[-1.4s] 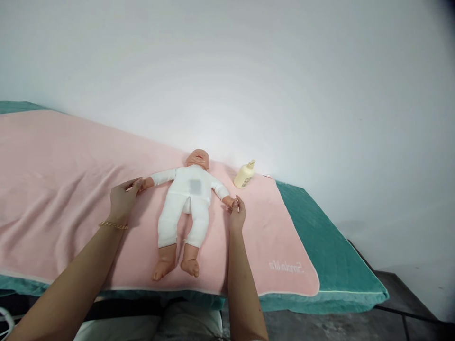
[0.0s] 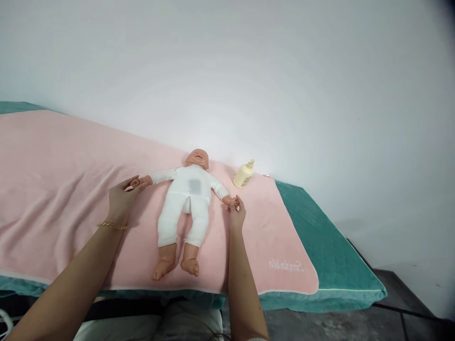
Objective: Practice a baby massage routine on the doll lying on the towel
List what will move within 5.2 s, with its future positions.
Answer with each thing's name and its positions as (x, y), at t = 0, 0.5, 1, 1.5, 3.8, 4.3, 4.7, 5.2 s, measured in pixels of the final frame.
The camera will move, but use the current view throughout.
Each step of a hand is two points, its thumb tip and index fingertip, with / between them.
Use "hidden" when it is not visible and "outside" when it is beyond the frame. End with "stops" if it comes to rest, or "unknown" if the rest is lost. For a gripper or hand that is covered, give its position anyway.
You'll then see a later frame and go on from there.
left hand: (147, 183)/(139, 177) (152, 185)/(145, 183) (145, 182)/(143, 181) (147, 185)/(141, 179) (151, 253)/(148, 244) (169, 203)/(168, 192) (178, 194)/(176, 183) (154, 240)/(142, 215)

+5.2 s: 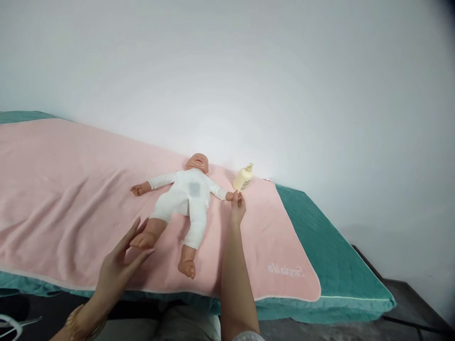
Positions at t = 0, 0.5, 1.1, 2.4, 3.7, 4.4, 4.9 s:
left hand: (154, 241)/(143, 216) (137, 268)/(133, 241) (155, 233)/(144, 209) (137, 255)/(132, 229) (183, 194)/(175, 180) (156, 235)/(145, 209) (146, 266)/(145, 243)
right hand: (235, 193)/(235, 190) (240, 199)/(239, 199) (222, 193)/(228, 186) (237, 198)/(238, 196) (196, 190)/(196, 181) (230, 190)/(232, 187) (240, 199)/(237, 197)

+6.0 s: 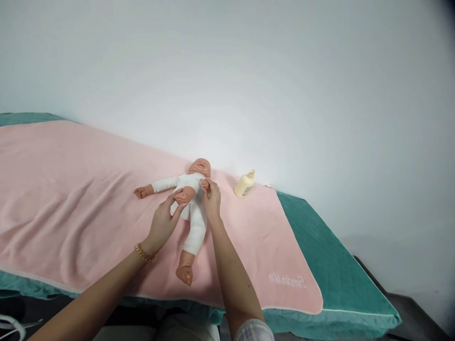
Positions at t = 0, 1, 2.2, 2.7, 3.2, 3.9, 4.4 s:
left hand: (184, 201)/(182, 191) (140, 272)/(143, 248) (177, 203)/(173, 190) (154, 249)/(145, 223) (138, 273)/(135, 246) (170, 211)/(159, 192) (175, 203)/(167, 187)
right hand: (204, 187)/(204, 178) (240, 204)/(237, 205) (202, 202)/(196, 192) (233, 195)/(234, 195) unknown

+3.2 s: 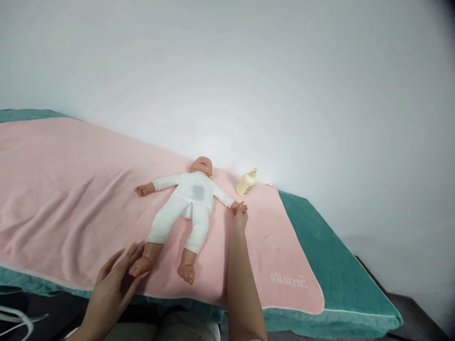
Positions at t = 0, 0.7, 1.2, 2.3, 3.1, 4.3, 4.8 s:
left hand: (140, 271)/(137, 245) (172, 209)/(161, 190) (177, 202)/(169, 186) (145, 260)/(146, 235) (177, 202)/(172, 187) (142, 275)/(137, 241) unknown

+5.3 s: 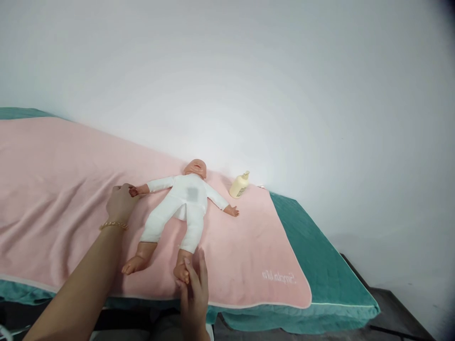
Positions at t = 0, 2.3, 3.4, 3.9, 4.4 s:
right hand: (184, 279)/(186, 260) (192, 276)/(191, 259) (202, 221)/(201, 207) (203, 260)/(202, 243) (196, 274)/(194, 257)

